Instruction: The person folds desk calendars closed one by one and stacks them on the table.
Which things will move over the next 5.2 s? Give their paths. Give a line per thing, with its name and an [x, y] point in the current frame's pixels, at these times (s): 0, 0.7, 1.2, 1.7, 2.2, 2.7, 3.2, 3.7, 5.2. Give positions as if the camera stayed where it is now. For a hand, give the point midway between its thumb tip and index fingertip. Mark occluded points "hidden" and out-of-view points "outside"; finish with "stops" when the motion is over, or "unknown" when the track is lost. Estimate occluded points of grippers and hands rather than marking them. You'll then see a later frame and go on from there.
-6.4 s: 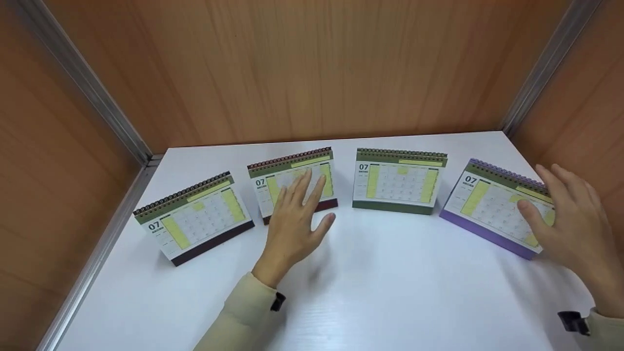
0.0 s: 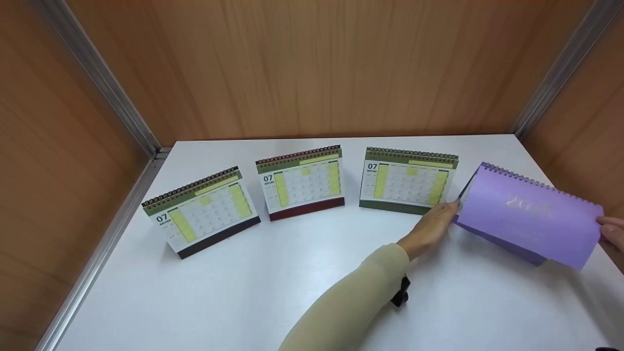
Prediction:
purple desk calendar: [525, 215] [521, 214] [522, 215] [523, 215] [521, 214] [522, 215] [527, 215] [521, 212] [440, 215]
left hand: [454, 202] [456, 203] [457, 203] [459, 204] [461, 206] [461, 208] [463, 211] [453, 210] [380, 214]

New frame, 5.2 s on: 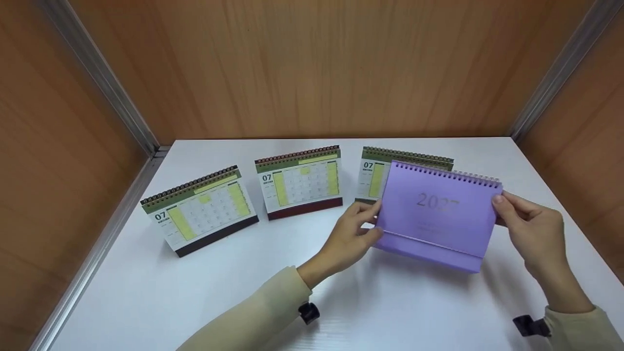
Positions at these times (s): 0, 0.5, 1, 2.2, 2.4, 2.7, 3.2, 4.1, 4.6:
purple desk calendar: [437, 215] [394, 224] [368, 230] [350, 239] [352, 242] [352, 245] [352, 248] stops
left hand: [378, 214] [339, 219] [317, 222] [304, 231] [305, 234] [305, 236] [306, 239] [308, 241] [304, 229]
right hand: [493, 195] [442, 198] [410, 202] [385, 211] [384, 212] [383, 216] [381, 220] [380, 225] [377, 218]

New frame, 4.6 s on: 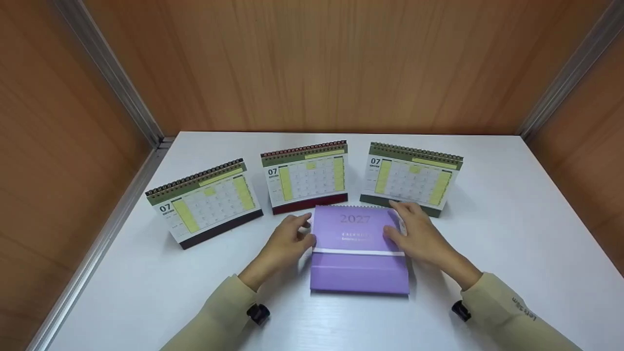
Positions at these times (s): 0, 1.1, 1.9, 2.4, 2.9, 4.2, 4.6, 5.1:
left hand: [309, 225] [337, 219] [338, 225] stops
right hand: [383, 215] [364, 221] unknown

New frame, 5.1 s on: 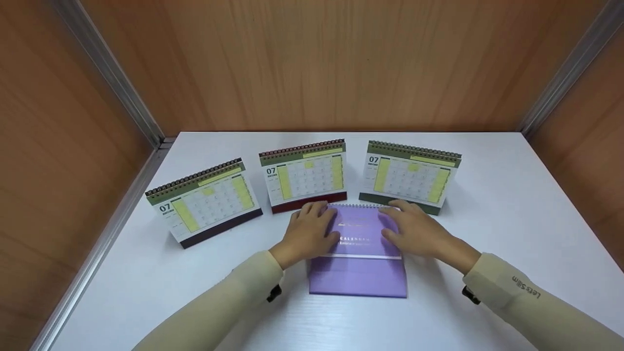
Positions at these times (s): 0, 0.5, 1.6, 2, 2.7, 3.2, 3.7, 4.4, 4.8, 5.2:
purple desk calendar: [358, 249] [357, 249] [357, 249] [356, 249] [356, 249] [356, 250] [358, 246] [359, 242] [366, 242] [382, 244]
left hand: [334, 221] [311, 214] [307, 232] [307, 230] [308, 231] [308, 234] [309, 232] [312, 229] [317, 230] [335, 229]
right hand: [376, 220] [394, 214] [398, 231] [396, 231] [391, 230] [390, 232] [390, 231] [391, 223] [398, 224] [417, 228]

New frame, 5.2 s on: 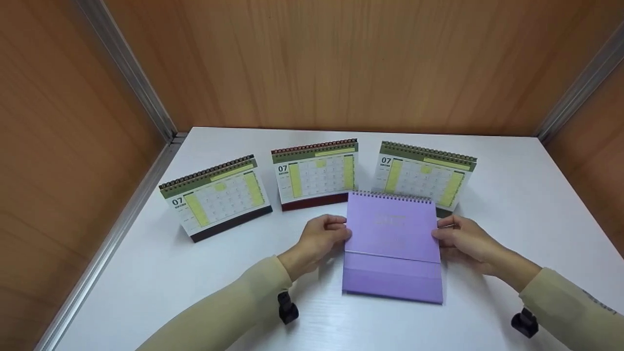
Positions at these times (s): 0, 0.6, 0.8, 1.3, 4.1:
purple desk calendar: [392, 246] [430, 249] [442, 249] [478, 253] [510, 245]
left hand: [345, 229] [379, 229] [391, 228] [425, 233] [437, 221]
right hand: [427, 231] [469, 237] [483, 238] [517, 244] [545, 219]

